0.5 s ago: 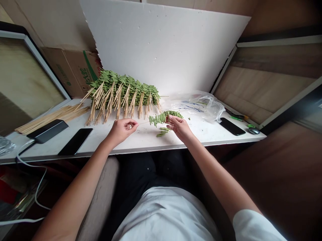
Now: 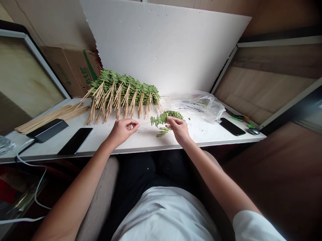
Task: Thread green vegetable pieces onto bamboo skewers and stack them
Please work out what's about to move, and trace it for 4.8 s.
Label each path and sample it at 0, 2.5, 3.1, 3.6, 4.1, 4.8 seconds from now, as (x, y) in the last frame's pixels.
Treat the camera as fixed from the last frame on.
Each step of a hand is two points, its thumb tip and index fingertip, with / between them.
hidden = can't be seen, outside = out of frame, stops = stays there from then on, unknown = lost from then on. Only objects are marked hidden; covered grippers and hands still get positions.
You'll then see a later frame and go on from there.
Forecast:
bamboo skewer full of green bean pieces: (153, 121) (96, 83) (97, 85) hidden hidden (95, 83)
left hand: (139, 126)/(138, 126) (89, 91)/(83, 90) (87, 93)/(83, 92) unknown
right hand: (168, 118)/(167, 118) (176, 125)/(173, 126) (174, 126)/(172, 127) (174, 128)/(171, 127) stops

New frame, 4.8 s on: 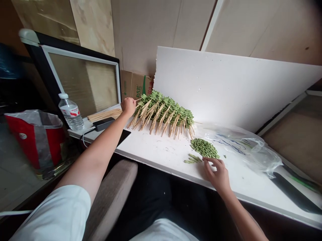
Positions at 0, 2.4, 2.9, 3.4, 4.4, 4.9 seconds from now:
thin bamboo skewer: hidden hidden hidden (106, 108) (169, 131) (172, 137)
left hand: (135, 101)/(135, 103) (104, 118)/(105, 115) unknown
right hand: (205, 161)/(203, 159) (203, 159)/(201, 156) (203, 156)/(202, 155) (205, 157)/(202, 155) (197, 153)/(200, 157) (203, 151)/(203, 150)

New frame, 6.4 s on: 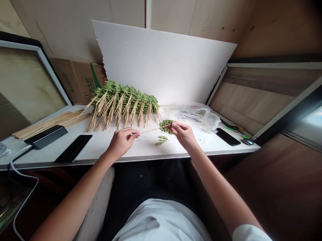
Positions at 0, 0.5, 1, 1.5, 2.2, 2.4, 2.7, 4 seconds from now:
green bean piece: (172, 125) (171, 123) (170, 123) (166, 126) (155, 133) (154, 131) (151, 131) (150, 129)
green bean piece: hidden hidden hidden hidden hidden hidden (167, 133) (176, 120)
left hand: (138, 133)/(140, 135) (140, 133)/(139, 133) (142, 135)/(142, 137) (142, 135)/(142, 139) (146, 137)/(146, 139) (145, 136)/(145, 138) (143, 135)/(142, 137) (142, 135)/(142, 137)
right hand: (173, 124)/(171, 123) (173, 122)/(172, 122) (175, 121)/(173, 121) (171, 123)/(170, 123) (155, 134)/(156, 133) (158, 131)/(156, 129) (165, 134)/(164, 133) (176, 121)/(174, 121)

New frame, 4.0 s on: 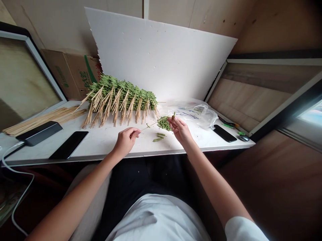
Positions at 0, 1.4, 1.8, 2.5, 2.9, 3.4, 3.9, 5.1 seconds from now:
green bean piece: (174, 116) (170, 118) (167, 121) (152, 128) (147, 125) (148, 125) (150, 127) (149, 128)
green bean piece: hidden hidden hidden hidden (164, 130) (166, 126) (174, 116) (168, 119)
right hand: (174, 118)/(172, 118) (171, 120)/(170, 119) (168, 121)/(168, 120) (155, 129)/(154, 129) (161, 131)/(163, 130) (164, 126)/(166, 123) (174, 119)/(173, 118) (169, 121)/(168, 120)

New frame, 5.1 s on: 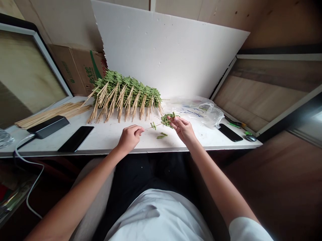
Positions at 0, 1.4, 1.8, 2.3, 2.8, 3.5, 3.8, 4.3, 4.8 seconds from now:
green bean piece: (173, 116) (155, 123) (154, 124) (155, 124) (155, 124) (157, 124) (158, 126) (158, 124) (154, 122)
green bean piece: hidden (168, 127) (173, 120) (174, 119) (175, 119) (175, 120) (175, 120) (161, 124) (156, 122)
left hand: (141, 129)/(144, 132) (144, 129)/(145, 131) (144, 129)/(145, 132) (144, 130)/(145, 133) (143, 130)/(144, 133) (147, 131)/(145, 132) (147, 131)/(146, 133) (148, 130)/(147, 131) (144, 129)/(143, 130)
right hand: (175, 118)/(174, 117) (165, 125)/(166, 125) (175, 118)/(173, 120) (177, 118)/(174, 117) (176, 117)/(174, 118) (176, 116)/(175, 118) (177, 116)/(174, 117) (164, 123)/(161, 122) (160, 136)/(160, 137)

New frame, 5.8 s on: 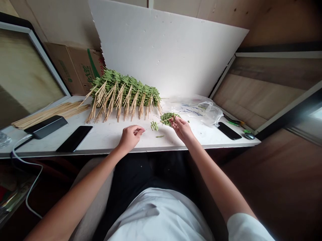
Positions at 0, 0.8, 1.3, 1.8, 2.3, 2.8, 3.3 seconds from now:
green bean piece: (174, 118) (172, 120) (158, 123) (154, 121) (158, 124) stops
green bean piece: (159, 137) (159, 137) (159, 137) (160, 129) (175, 118) stops
right hand: (175, 117)/(173, 118) (173, 118)/(170, 119) (163, 122)/(160, 122) (160, 130)/(161, 130) (176, 117)/(174, 117) stops

